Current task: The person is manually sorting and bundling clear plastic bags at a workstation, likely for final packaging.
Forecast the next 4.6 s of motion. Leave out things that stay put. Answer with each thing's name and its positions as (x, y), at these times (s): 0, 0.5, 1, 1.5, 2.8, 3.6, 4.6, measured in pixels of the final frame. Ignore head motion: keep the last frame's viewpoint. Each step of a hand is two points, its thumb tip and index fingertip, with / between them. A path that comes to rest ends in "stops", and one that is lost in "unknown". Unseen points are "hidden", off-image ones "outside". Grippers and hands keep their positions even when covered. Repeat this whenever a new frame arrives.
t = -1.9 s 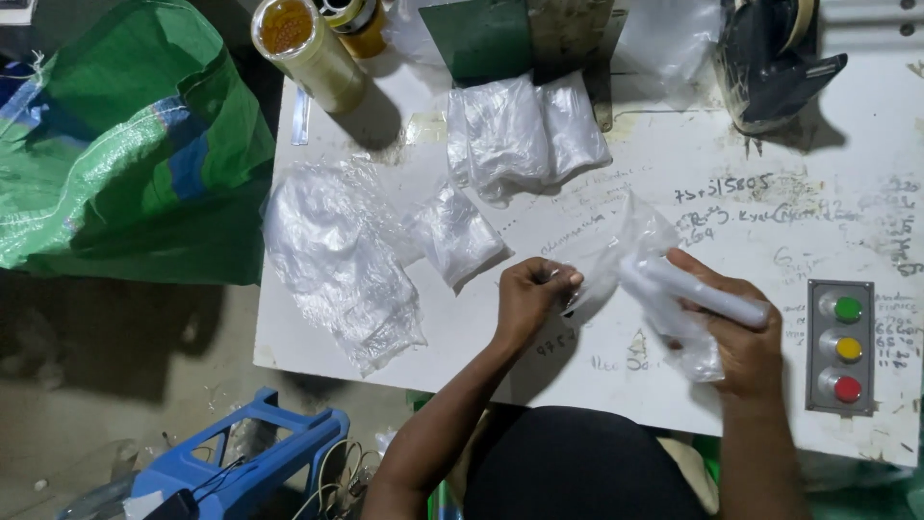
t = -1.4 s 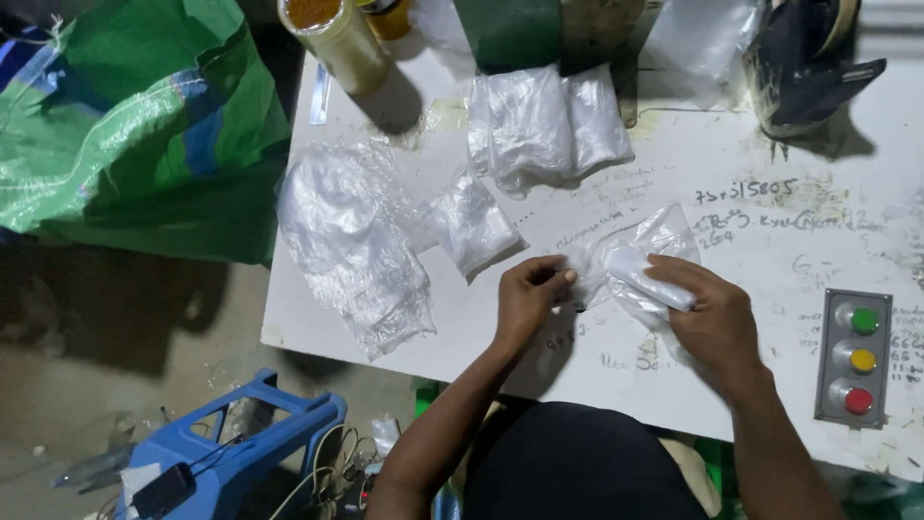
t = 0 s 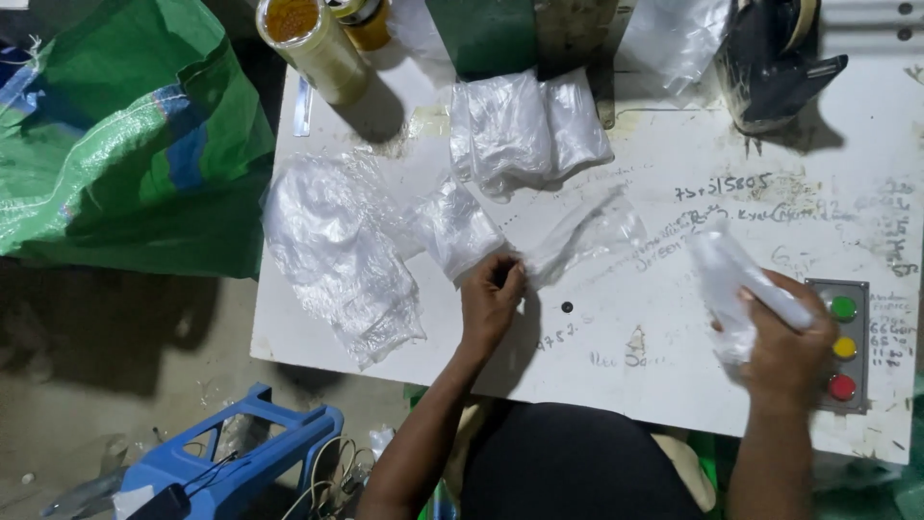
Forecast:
folded bundle of clear plastic bags: (741, 289) (690, 289) (646, 290) (785, 274) (628, 288) (630, 241) (592, 275)
crinkled empty clear plastic bag: (589, 238) (610, 205) stops
clear plastic wrapper bag: hidden hidden (352, 270) (598, 277) (610, 273) (631, 241) (592, 275)
left hand: (521, 268)/(524, 267) (548, 277)/(527, 233) (339, 267)/(332, 269) (568, 256)/(581, 266) (598, 277)/(610, 258) (644, 307)/(645, 303) (624, 299)/(623, 250)
right hand: (740, 296)/(758, 281) (701, 309)/(711, 282) (647, 299)/(655, 269) (772, 284)/(803, 264) (662, 303)/(634, 284) (648, 280)/(646, 283) (687, 297)/(681, 280)

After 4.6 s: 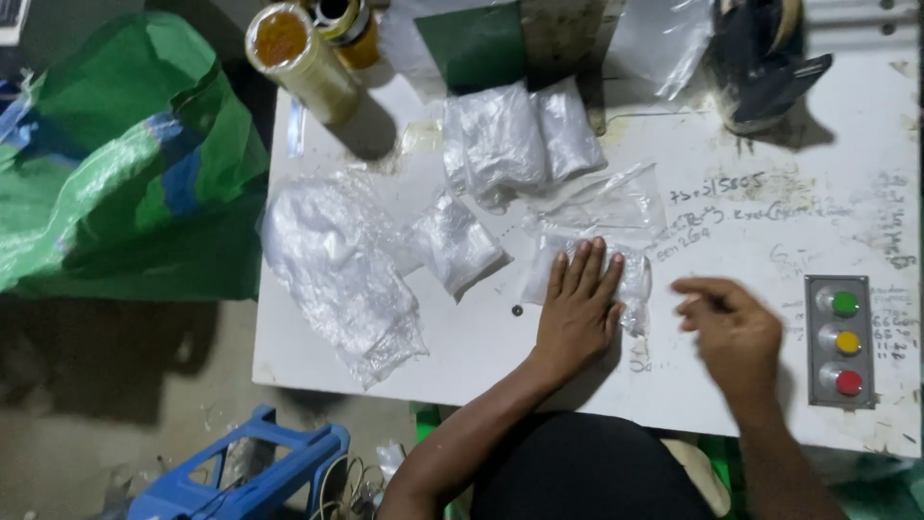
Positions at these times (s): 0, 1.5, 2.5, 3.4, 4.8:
folded bundle of clear plastic bags: (589, 279) (551, 323) (492, 311) stops
folded bundle of clear plastic bags: hidden hidden (491, 9) (561, 274) (631, 300)
stack of clear plastic bags: hidden hidden (645, 11) (694, 161) (694, 161)
clear plastic wrapper bag: (589, 279) (553, 323) hidden hidden hidden
left hand: (623, 301)/(618, 253) (556, 285)/(547, 282) (451, 21)/(446, 36) (541, 284)/(544, 234) (607, 292)/(589, 252)
right hand: (684, 296)/(678, 280) (552, 373)/(545, 353) (633, 48)/(662, 23) (660, 296)/(626, 235) (619, 352)/(620, 307)

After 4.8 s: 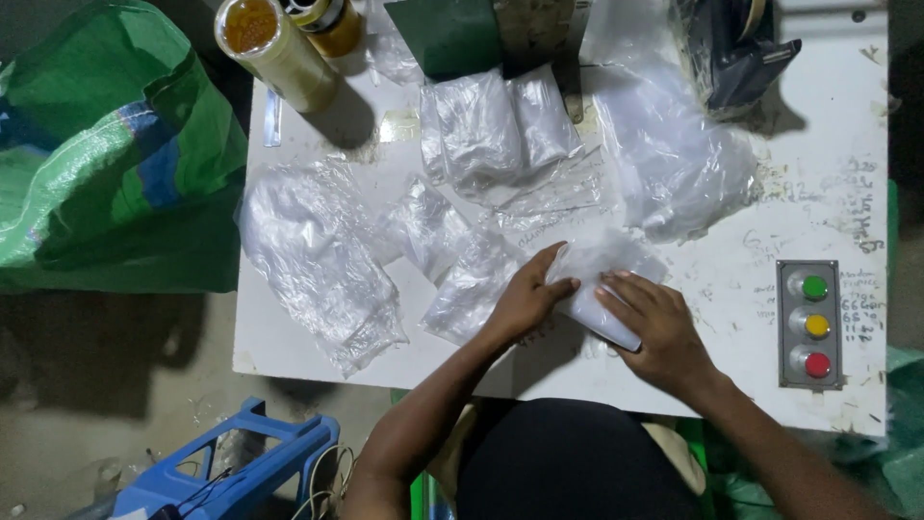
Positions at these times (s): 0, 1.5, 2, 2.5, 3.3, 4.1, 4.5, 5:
folded bundle of clear plastic bags: (606, 286) (611, 304) (714, 304) (658, 328) (743, 320) (652, 303) (606, 264) (599, 264)
clear plastic wrapper bag: hidden (334, 277) (503, 261) (615, 291) (547, 280) (591, 272) (595, 274) (601, 275)
left hand: (582, 278)/(566, 239) (322, 274)/(318, 276) (521, 286)/(541, 286) (595, 284)/(576, 262) (466, 261)/(460, 253) (605, 296)/(628, 278) (646, 311)/(644, 298) (650, 327)/(654, 322)
right hand: (595, 338)/(596, 292) (610, 306)/(618, 271) (730, 296)/(729, 276) (713, 372)/(655, 314) (761, 351)/(716, 346) (634, 312)/(642, 292) (628, 313)/(633, 283) (653, 285)/(640, 290)

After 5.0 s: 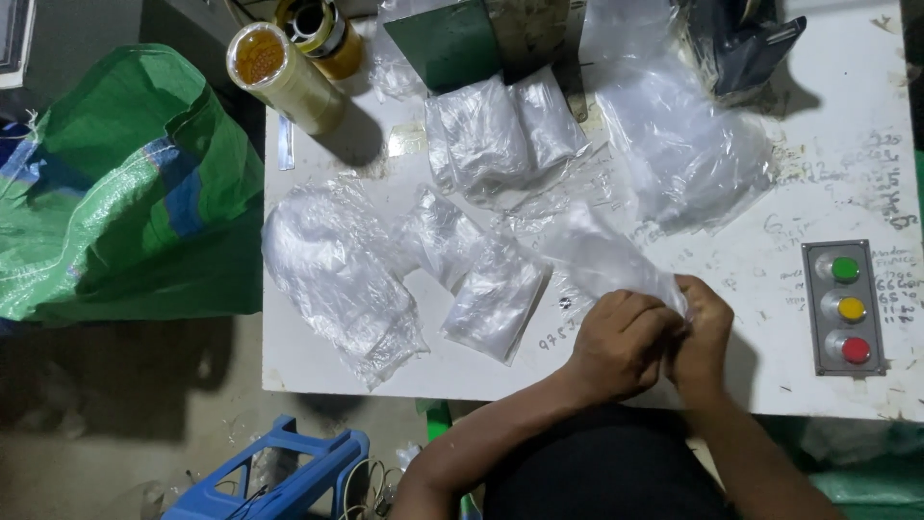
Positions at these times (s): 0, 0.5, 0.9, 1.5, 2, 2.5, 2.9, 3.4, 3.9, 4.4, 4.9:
folded bundle of clear plastic bags: (614, 267) (531, 278) (473, 238) (480, 237) stops
stack of clear plastic bags: (684, 144) (684, 144) (685, 145) (733, 198) (654, 269) (661, 312) (680, 260) (651, 255) (647, 271) (650, 291) (651, 305)
crinkled empty clear plastic bag: (556, 195) (556, 195) (556, 195) (613, 228) hidden hidden hidden hidden hidden hidden hidden
left hand: (670, 328)/(674, 323) (512, 270)/(503, 270) (597, 291)/(586, 221) (585, 242)/(594, 222) (641, 255)/(628, 245) (659, 313)/(638, 291) (670, 257)/(668, 259) (615, 263)/(603, 233) (650, 286)/(615, 269) (498, 289)/(481, 260) (320, 290)/(322, 290)
right hand: (672, 285)/(659, 291) (594, 303)/(578, 296) (691, 121)/(734, 101) (743, 229)/(722, 205) (723, 253)/(699, 239) (670, 317)/(664, 289) (687, 276)/(683, 251) (648, 315)/(694, 249) (653, 281)/(656, 266) (639, 300)/(653, 259) (650, 313)/(656, 290)

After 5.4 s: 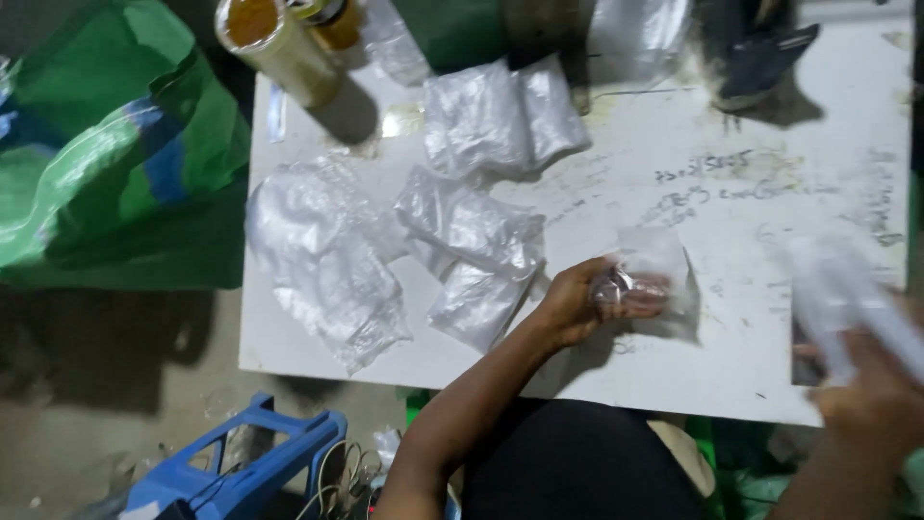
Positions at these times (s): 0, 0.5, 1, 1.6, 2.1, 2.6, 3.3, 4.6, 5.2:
stack of clear plastic bags: (845, 303) (688, 315) (694, 306) (731, 301) (664, 286) (678, 287) (661, 309) (687, 241) (681, 227)
clear plastic wrapper bag: (647, 274) (666, 259) (655, 264) (654, 268) (652, 275) (669, 266) (648, 284) (686, 233) (681, 227)
left hand: (611, 252)/(648, 276) (630, 239)/(628, 245) (626, 266)/(617, 262) (610, 265)/(619, 261) (620, 272)/(635, 263) (649, 289)/(637, 291) (630, 290)/(632, 286) (683, 334)/(684, 331) (694, 300)/(711, 293)
right hand: (858, 334)/(842, 319) (728, 353)/(688, 301) (698, 320)/(699, 287) (741, 333)/(754, 296) (676, 296)/(655, 272) (686, 289)/(676, 274) (677, 302)/(680, 290) (692, 269)/(711, 265) (695, 280)/(696, 284)

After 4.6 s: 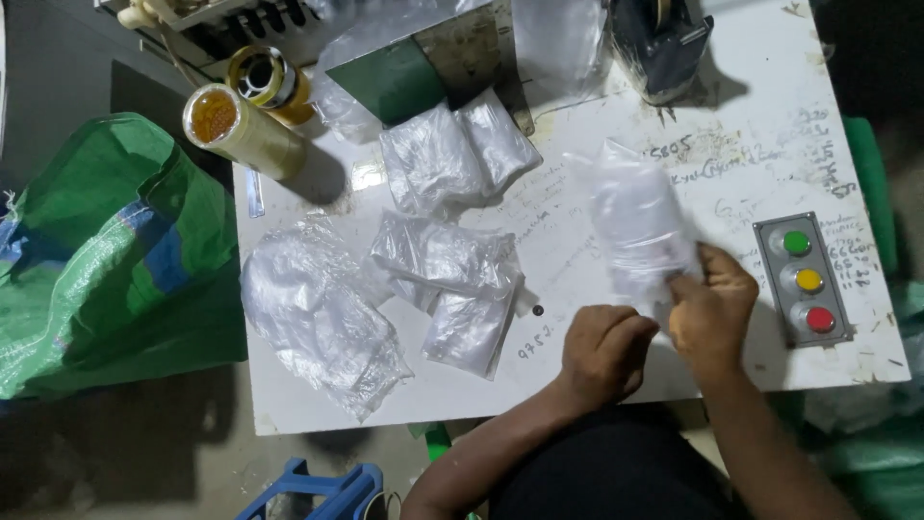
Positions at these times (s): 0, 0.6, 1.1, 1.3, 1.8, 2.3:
stack of clear plastic bags: (640, 231) (633, 219) (577, 285) (591, 275) (618, 333) (598, 347)
clear plastic wrapper bag: (637, 224) (633, 219) (577, 285) (591, 275) (618, 333) (598, 347)
left hand: (653, 321)/(653, 318) (653, 286)/(665, 277) (609, 293)/(609, 248) (621, 286)/(610, 236) (583, 285)/(584, 281) (587, 324)/(585, 308)
right hand: (654, 256)/(672, 249) (665, 265)/(666, 269) (628, 269)/(605, 272) (688, 246)/(672, 237) (644, 346)/(643, 324) (610, 320)/(603, 311)

